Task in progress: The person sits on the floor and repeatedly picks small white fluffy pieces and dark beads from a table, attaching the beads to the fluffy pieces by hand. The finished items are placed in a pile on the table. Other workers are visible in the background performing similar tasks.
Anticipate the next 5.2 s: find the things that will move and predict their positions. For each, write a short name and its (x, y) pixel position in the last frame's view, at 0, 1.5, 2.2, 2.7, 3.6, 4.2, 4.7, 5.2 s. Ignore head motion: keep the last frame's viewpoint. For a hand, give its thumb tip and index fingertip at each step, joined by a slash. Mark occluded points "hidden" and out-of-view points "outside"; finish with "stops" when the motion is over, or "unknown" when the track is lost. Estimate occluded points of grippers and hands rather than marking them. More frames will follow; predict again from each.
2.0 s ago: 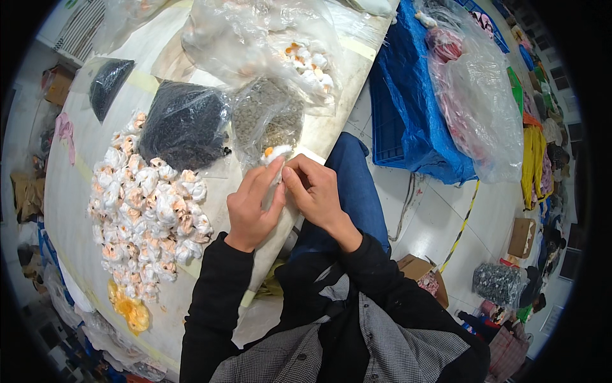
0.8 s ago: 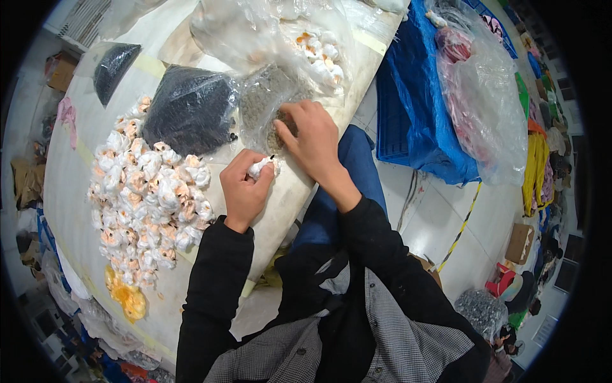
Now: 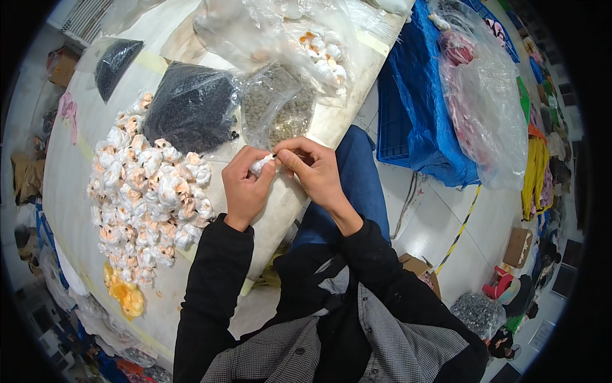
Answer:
small white and peach plush piece: (262, 165) (271, 173) (268, 170) (269, 155) (267, 158) (268, 179) (260, 176) (266, 175)
left hand: (271, 162)/(269, 159) (279, 172)/(276, 167) (277, 169)/(276, 161) (269, 166)/(260, 140) (274, 165)/(267, 147) (280, 174)/(270, 177) (270, 170)/(263, 173) (274, 169)/(265, 171)
right hand: (281, 152)/(276, 152) (283, 171)/(288, 166) (281, 165)/(287, 162) (290, 151)/(292, 151) (281, 159)/(287, 154) (279, 167)/(282, 164) (285, 153)/(286, 148) (279, 149)/(282, 145)

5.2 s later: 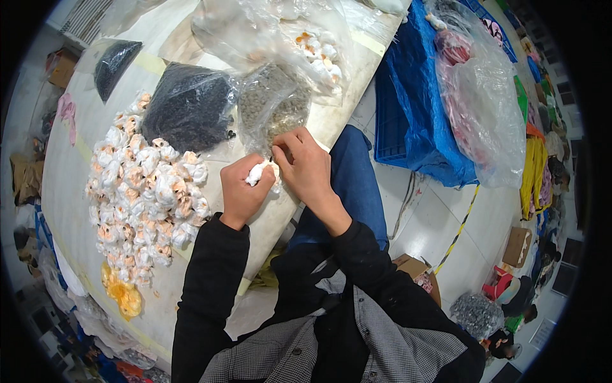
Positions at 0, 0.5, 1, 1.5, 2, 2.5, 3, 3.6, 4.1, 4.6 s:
small white and peach plush piece: (262, 174) (264, 173) (263, 174) (262, 175) (271, 181) (272, 181) (271, 182) (268, 173) (259, 166) (141, 164)
left hand: (270, 169)/(261, 171) (272, 167)/(262, 171) (271, 169)/(265, 169) (274, 173)/(267, 172) (280, 177)/(275, 174) (281, 177)/(274, 175) (280, 178)/(274, 176) (278, 170)/(277, 161) (264, 162)/(259, 154) (146, 164)/(142, 156)
right hand: (275, 149)/(278, 145) (274, 151)/(277, 148) (282, 154)/(280, 154) (277, 162)/(278, 159) (288, 173)/(293, 169) (286, 173)/(293, 170) (283, 176)/(287, 170) (281, 164)/(282, 158) (283, 164)/(284, 159) (318, 87)/(317, 81)

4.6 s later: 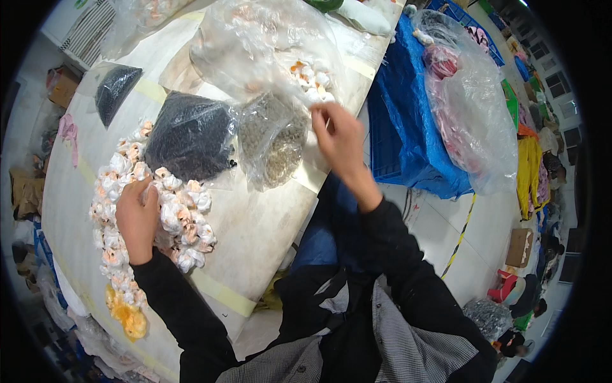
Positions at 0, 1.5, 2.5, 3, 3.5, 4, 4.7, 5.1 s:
small white and peach plush piece: (145, 190) (154, 154) stops
small white and peach plush piece: hidden (284, 199) (268, 189) (265, 205) (270, 200) (264, 200) (265, 198) (265, 195)
left hand: (150, 190)/(146, 182) (282, 209)/(279, 182) (276, 199)/(279, 183) (276, 200)/(271, 197) (276, 202)/(274, 195) (271, 200)/(266, 195) stops
right hand: (314, 115)/(313, 109) (291, 165)/(290, 167) (279, 191)/(288, 189) (277, 194)/(284, 192) (282, 190)/(285, 193) (294, 165)/(295, 164) (280, 151)/(282, 147) (282, 151)/(285, 147)

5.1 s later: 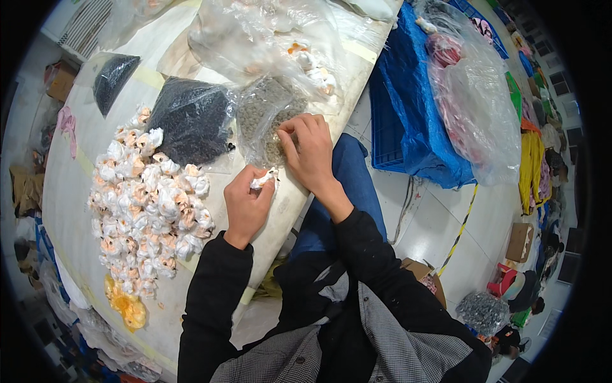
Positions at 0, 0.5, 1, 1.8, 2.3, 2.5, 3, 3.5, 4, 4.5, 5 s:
small white and peach plush piece: (264, 179) (264, 179) (264, 180) (270, 188) (270, 187) (271, 188) (256, 183) (256, 177) (265, 195) (260, 195) (253, 186)
left hand: (271, 181)/(265, 179) (270, 180)/(267, 176) (272, 180)/(266, 176) (277, 187)/(272, 182) (279, 185)/(272, 182) (280, 185)/(273, 183) (261, 193)/(252, 178) (260, 186)/(255, 169) (282, 197)/(275, 181) (270, 190)/(269, 193) (259, 180)/(261, 185)
right hand: (281, 134)/(284, 131) (278, 172)/(278, 169) (277, 173)/(281, 166) (279, 183)/(284, 179) (283, 184)/(287, 181) (281, 184)/(285, 179) (295, 176)/(294, 184) (271, 176)/(278, 176) (272, 188)/(278, 196) (272, 186)/(277, 196) (275, 158)/(278, 153)

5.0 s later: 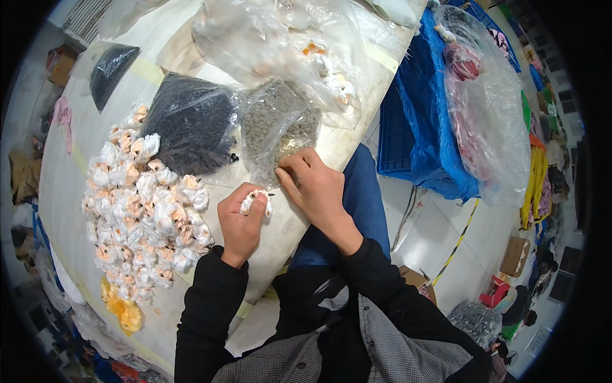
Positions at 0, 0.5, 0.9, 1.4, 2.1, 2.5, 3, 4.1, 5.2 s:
small white and peach plush piece: (255, 201) (255, 197) (259, 200) (256, 195) (258, 194) (256, 196) (258, 196) (260, 206) (138, 192)
small white and peach plush piece: (338, 86) (338, 86) (338, 86) (338, 86) (338, 86) (338, 86) (338, 86) (338, 86) (325, 86)
left hand: (262, 195)/(265, 200) (258, 190)/(264, 194) (265, 192)/(265, 194) (260, 188)/(263, 191) (262, 188)/(265, 188) (261, 189)/(262, 189) (263, 189)/(264, 190) (269, 206)/(266, 199) (146, 185)/(129, 165)
right hand: (281, 171)/(285, 166) (282, 172)/(285, 168) (300, 172)/(303, 170) (281, 173)/(284, 164) (280, 170)/(285, 166) (285, 174)/(286, 173) (275, 189)/(275, 182) (275, 202)/(279, 198) (329, 98)/(335, 84)

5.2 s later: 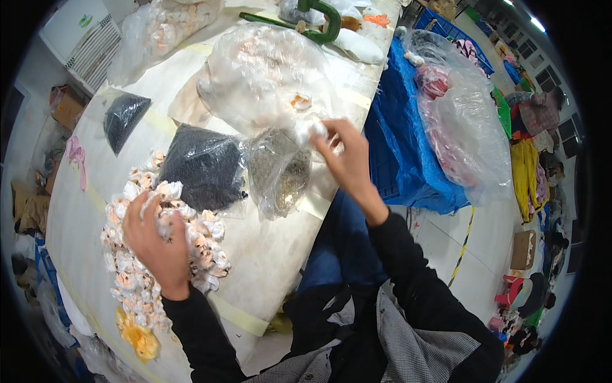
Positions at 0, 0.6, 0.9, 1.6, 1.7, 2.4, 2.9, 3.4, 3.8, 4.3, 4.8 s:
small white and peach plush piece: (311, 130) (296, 229) (286, 228) (275, 221) (275, 219) (275, 216) (272, 237) (268, 239) stops
left hand: (171, 217)/(157, 198) (299, 242)/(288, 211) (281, 233)/(277, 214) (279, 231)/(278, 221) (277, 228)/(273, 217) (272, 223)/(268, 213) (284, 236)/(281, 226) (278, 233)/(272, 234) stops
right hand: (315, 139)/(319, 128) (298, 200)/(293, 203) (289, 220)/(289, 214) (284, 225)/(288, 213) (285, 227)/(290, 218) (285, 227)/(289, 221) (285, 229)/(288, 227) (282, 230)/(286, 226) (287, 192)/(289, 187) (285, 207)/(288, 208) (281, 221)/(279, 226)

